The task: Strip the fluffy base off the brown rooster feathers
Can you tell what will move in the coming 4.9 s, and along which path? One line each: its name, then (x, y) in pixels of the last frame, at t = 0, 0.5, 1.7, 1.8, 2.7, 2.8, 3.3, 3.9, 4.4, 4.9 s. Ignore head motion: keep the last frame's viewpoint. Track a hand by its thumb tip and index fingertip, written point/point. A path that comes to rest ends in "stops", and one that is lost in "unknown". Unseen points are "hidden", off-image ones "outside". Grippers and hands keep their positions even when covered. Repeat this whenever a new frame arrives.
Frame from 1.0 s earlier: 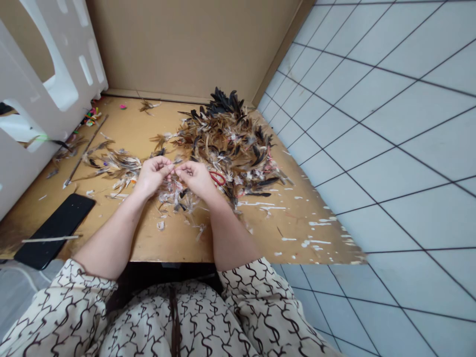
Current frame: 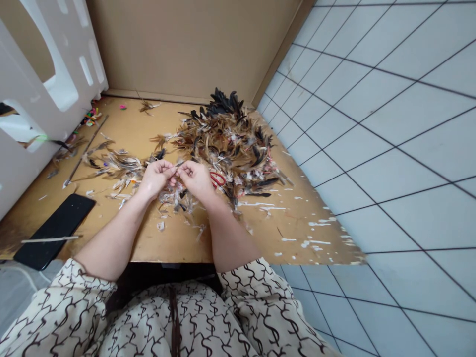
left hand: (185, 168)/(175, 169) (180, 171)/(172, 172) (172, 164)/(169, 168) (170, 168)/(169, 171) (169, 172)/(171, 174) (172, 177)/(174, 180) (171, 163)/(168, 167) (178, 171)/(175, 173) (169, 172)/(172, 175) (179, 171)/(176, 172)
right hand: (178, 171)/(177, 175) (176, 171)/(175, 176) (172, 173)/(176, 176) (172, 173)/(175, 177) (175, 173)/(177, 177) (179, 171)/(181, 175) (172, 175)/(175, 177) (180, 168)/(185, 170) (174, 170)/(177, 175) (180, 161)/(185, 166)

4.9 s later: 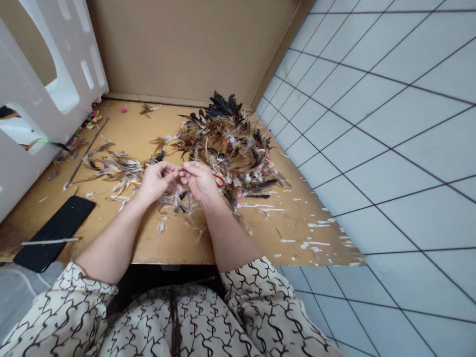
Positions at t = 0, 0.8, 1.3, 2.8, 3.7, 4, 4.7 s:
right hand: (180, 163)/(185, 167) (174, 169)/(178, 172) (171, 176)/(174, 176) (171, 179)/(175, 176) (176, 175)/(181, 173) (177, 176)/(182, 174) (171, 175)/(175, 175)

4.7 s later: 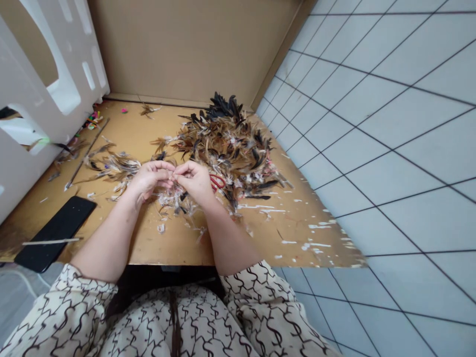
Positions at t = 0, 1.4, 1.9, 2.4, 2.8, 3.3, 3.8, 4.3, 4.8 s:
brown rooster feather: (174, 174) (175, 172) (174, 173) (179, 167) (172, 160) (182, 166) (180, 166) (197, 154) (207, 152)
left hand: (176, 175)/(174, 170) (175, 171)/(173, 171) (165, 165)/(165, 165) (174, 157)/(169, 171) (178, 169)/(173, 172) (183, 178)/(174, 175) (180, 177)/(174, 177) (153, 166)/(150, 166) unknown
right hand: (172, 176)/(176, 176) (178, 169)/(176, 173) (178, 171)/(178, 173) (182, 167)/(184, 168) (174, 173)/(173, 175) (173, 168)/(178, 170) (169, 170)/(177, 173) (190, 161)/(195, 163) (203, 164)/(203, 161)

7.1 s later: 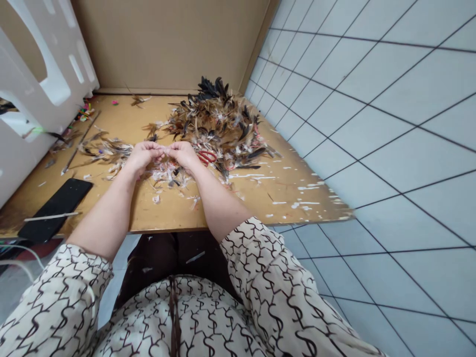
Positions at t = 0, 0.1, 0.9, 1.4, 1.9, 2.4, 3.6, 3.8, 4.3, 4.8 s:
small brown rooster feather: (165, 150) (165, 150) (164, 152) (164, 154) (144, 146) (98, 137) hidden hidden hidden hidden
bunch of loose brown feathers: (112, 152) (112, 152) (112, 152) (112, 152) (112, 152) (112, 152) (150, 157) (149, 155) (156, 164) (156, 164)
left hand: (167, 152)/(164, 151) (165, 153)/(163, 151) (164, 155)/(163, 154) (162, 156)/(162, 155) (146, 145)/(147, 145) (109, 140)/(106, 133) (158, 140)/(158, 142) (147, 134)/(148, 134) (154, 153)/(160, 148) (152, 157)/(158, 159)
right hand: (164, 151)/(166, 154) (165, 151)/(166, 153) (163, 152)/(164, 153) (165, 154)/(165, 154) (171, 146)/(173, 147) (168, 150)/(169, 150) (169, 152)/(166, 154) (166, 151)/(168, 156) (169, 152)/(165, 151) (169, 154)/(164, 157)

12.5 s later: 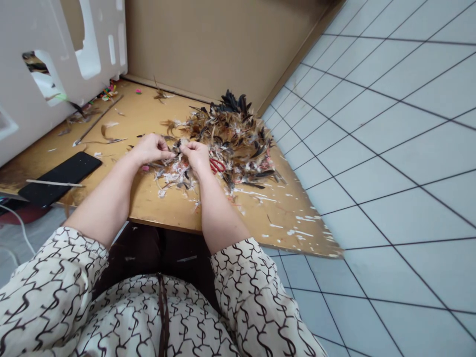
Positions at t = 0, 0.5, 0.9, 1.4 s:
left hand: (174, 157)/(166, 154) (168, 154)/(167, 152) (181, 146)/(173, 143) (178, 150)/(174, 144)

